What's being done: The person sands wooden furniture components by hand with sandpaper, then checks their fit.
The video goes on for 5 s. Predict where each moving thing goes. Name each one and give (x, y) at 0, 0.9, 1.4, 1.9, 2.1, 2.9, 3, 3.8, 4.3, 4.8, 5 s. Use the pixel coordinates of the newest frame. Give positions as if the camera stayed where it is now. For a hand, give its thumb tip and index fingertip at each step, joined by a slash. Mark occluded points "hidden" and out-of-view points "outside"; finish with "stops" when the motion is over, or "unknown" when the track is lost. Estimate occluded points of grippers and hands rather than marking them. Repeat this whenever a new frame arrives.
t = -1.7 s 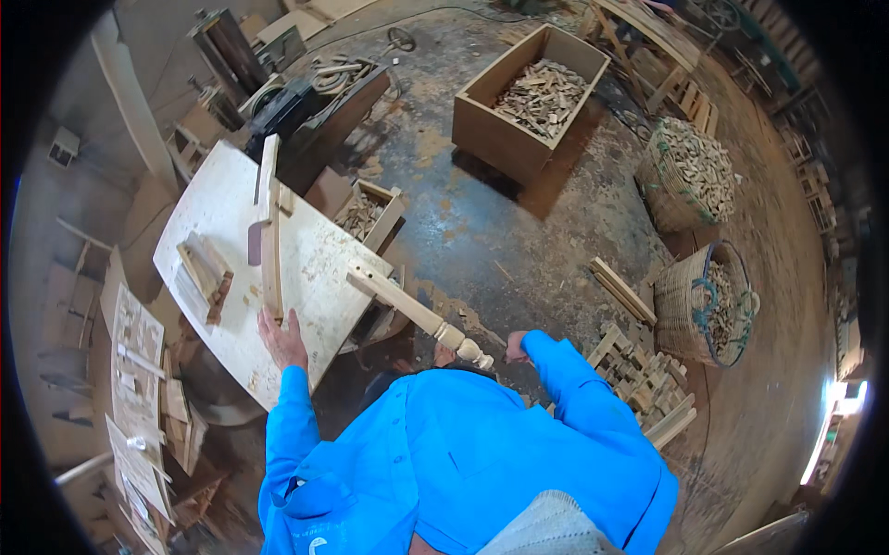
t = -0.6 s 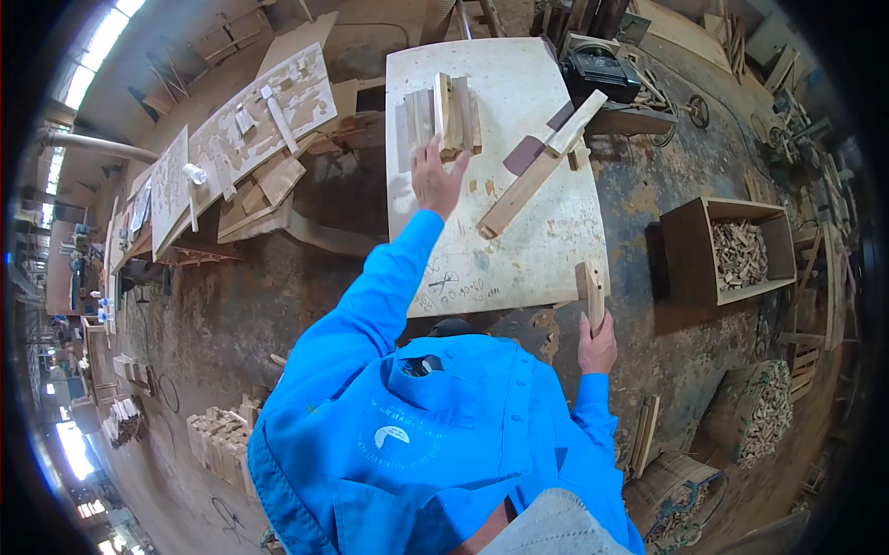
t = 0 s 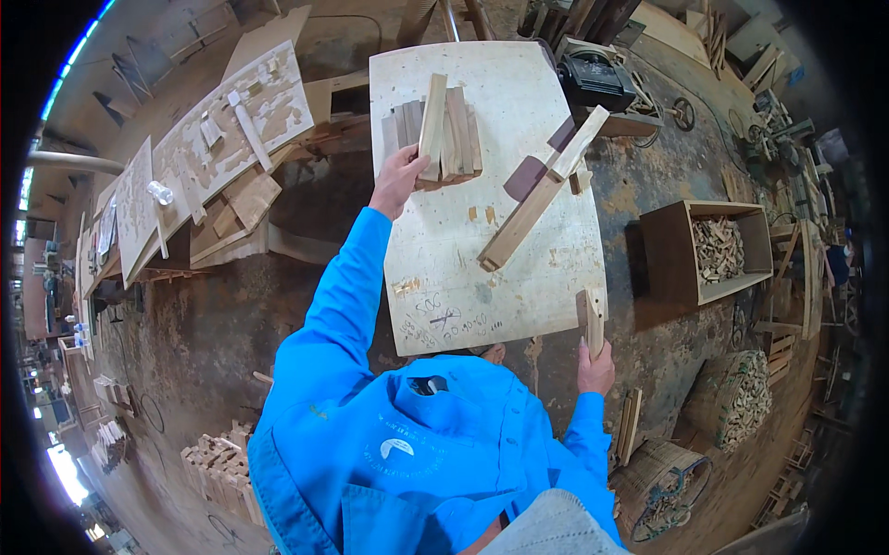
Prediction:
white sliding saw table with wooden fence and handle: (486, 194) (496, 201) (496, 201) (496, 201) (482, 179) (513, 202) (525, 204) (562, 183) (511, 109) (490, 97) (493, 108)
short pale wooden slat: (433, 121) (514, 203) (503, 243) (520, 191) (535, 144) (555, 134) (555, 133) (542, 114) (537, 83) stops
left hand: (429, 155)/(434, 149) (492, 184)/(494, 146) (509, 195)/(512, 176) (523, 220)/(518, 198) (536, 179)/(524, 157) (546, 149)/(541, 137) (544, 149)/(539, 136) (530, 127)/(525, 118) (529, 94)/(523, 89) (525, 87)/(520, 85) (530, 95)/(526, 92)
right hand: (584, 340)/(599, 337) (587, 324)/(618, 312) (502, 293)/(506, 276) (522, 281)/(538, 260) (583, 317)/(606, 309) (579, 338)/(587, 347) (579, 335)/(585, 347) (571, 313)/(577, 327) (573, 267)/(582, 284) (577, 252)/(584, 269) (579, 266)/(586, 284)

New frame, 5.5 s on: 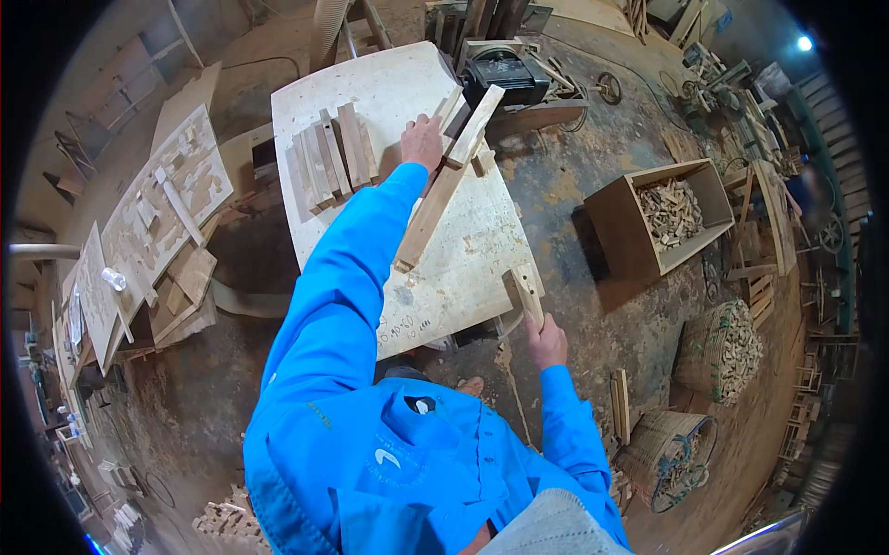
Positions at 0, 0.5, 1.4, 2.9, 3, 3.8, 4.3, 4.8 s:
white sliding saw table with wooden fence and handle: (406, 198) (411, 228) (401, 203) (397, 191) (406, 199) (407, 225) (402, 214) (404, 190)
short pale wooden slat: (447, 112) (457, 154) (452, 125) (440, 106) (452, 114) (444, 142) (445, 130) (449, 109)
left hand: (444, 136)/(441, 120) (444, 181)/(436, 169) (444, 144)/(437, 137) (434, 121)/(430, 108) (439, 138)/(435, 124) (431, 162)/(421, 152) (432, 146)/(426, 138) (441, 122)/(433, 114)
right hand: (528, 314)/(539, 327) (529, 343)/(538, 352) (521, 324)/(533, 336) (519, 302)/(530, 314) (522, 311)/(533, 324) (519, 333)/(529, 342) (514, 333)/(525, 341) (514, 311)/(525, 322)

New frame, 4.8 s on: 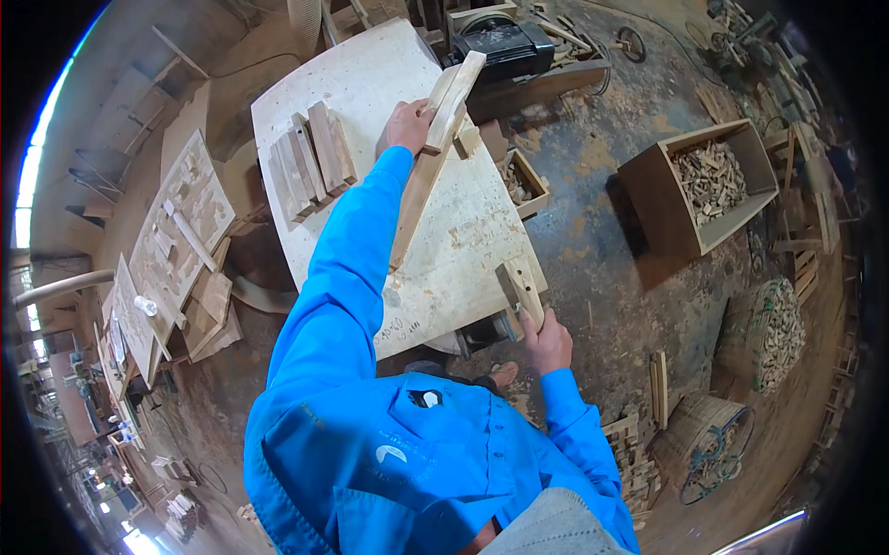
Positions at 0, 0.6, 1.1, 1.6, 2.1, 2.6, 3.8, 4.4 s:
white sliding saw table with wooden fence and handle: (397, 191) (383, 151) (389, 173) (404, 211) (407, 228) (406, 215) (391, 164) (396, 203)
short pale wooden slat: (439, 93) (423, 68) (434, 83) (451, 114) (455, 121) (455, 110) (444, 74) (432, 124)
left hand: (431, 109)/(423, 101) (420, 78)/(416, 72) (431, 96)/(426, 89) (441, 129)/(439, 115) (449, 138)/(445, 136) (448, 123)/(441, 121) (442, 81)/(439, 79) (434, 150)/(426, 131)
right hand: (524, 313)/(539, 321) (514, 264)/(530, 275) (525, 285)/(540, 295) (539, 327)/(552, 333) (539, 348)/(552, 352) (536, 340)/(548, 347) (534, 279)/(547, 287) (540, 310)/(555, 310)

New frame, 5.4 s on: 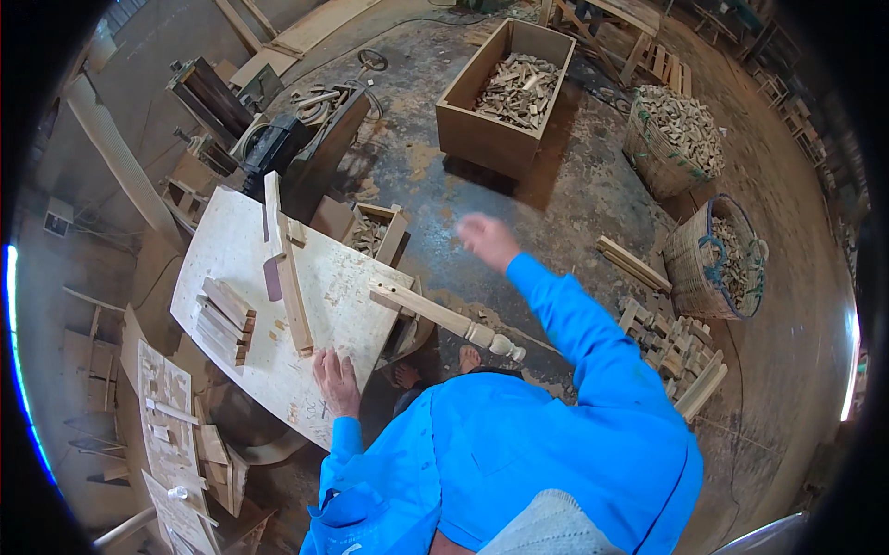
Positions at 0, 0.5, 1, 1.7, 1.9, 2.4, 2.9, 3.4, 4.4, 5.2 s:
white sliding saw table with wooden fence and handle: (285, 305) (297, 311) (289, 312) (286, 313) (285, 313) (284, 311) (288, 306) (264, 288) (245, 282) (278, 304)
short brown wooden slat: (232, 301) (232, 301) (232, 301) (259, 275) (266, 256) (286, 224) (283, 222) (265, 213) (256, 205) (275, 224)
left hand: (346, 359)/(331, 347) (358, 355)/(337, 347) (266, 316)/(247, 315) (275, 283)/(256, 269) (273, 268)/(252, 251) (280, 229)/(275, 220) (283, 237)/(279, 229) (264, 227)/(262, 218) (257, 213)/(255, 205) (270, 232)/(262, 226)
right hand: (458, 226)/(461, 223) (440, 319)/(450, 310) (452, 310)/(464, 307) (459, 311)/(471, 310) (462, 314)/(473, 306) (461, 319)/(467, 308) (453, 321)/(468, 313) (417, 304)/(436, 298) (393, 279)/(415, 276) (433, 306)/(453, 302)

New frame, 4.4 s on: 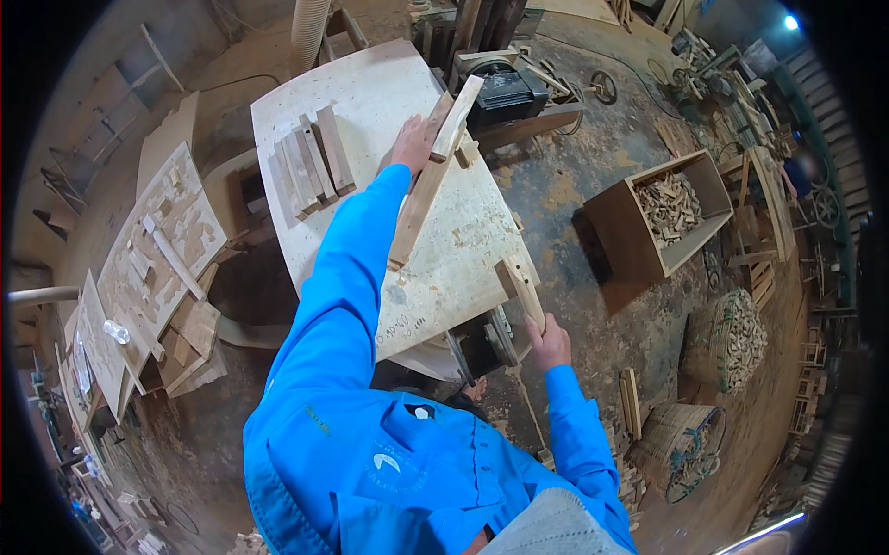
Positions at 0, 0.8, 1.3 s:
white sliding saw table with wooden fence and handle: (393, 197) (410, 248) (414, 253)
short brown wooden slat: (438, 117) (450, 158) (442, 160)
left hand: (442, 130)/(442, 119) (451, 168)/(445, 153) (446, 173)/(434, 171)
right hand: (530, 318)/(541, 325) (538, 362)/(547, 366) (535, 372)/(544, 372)

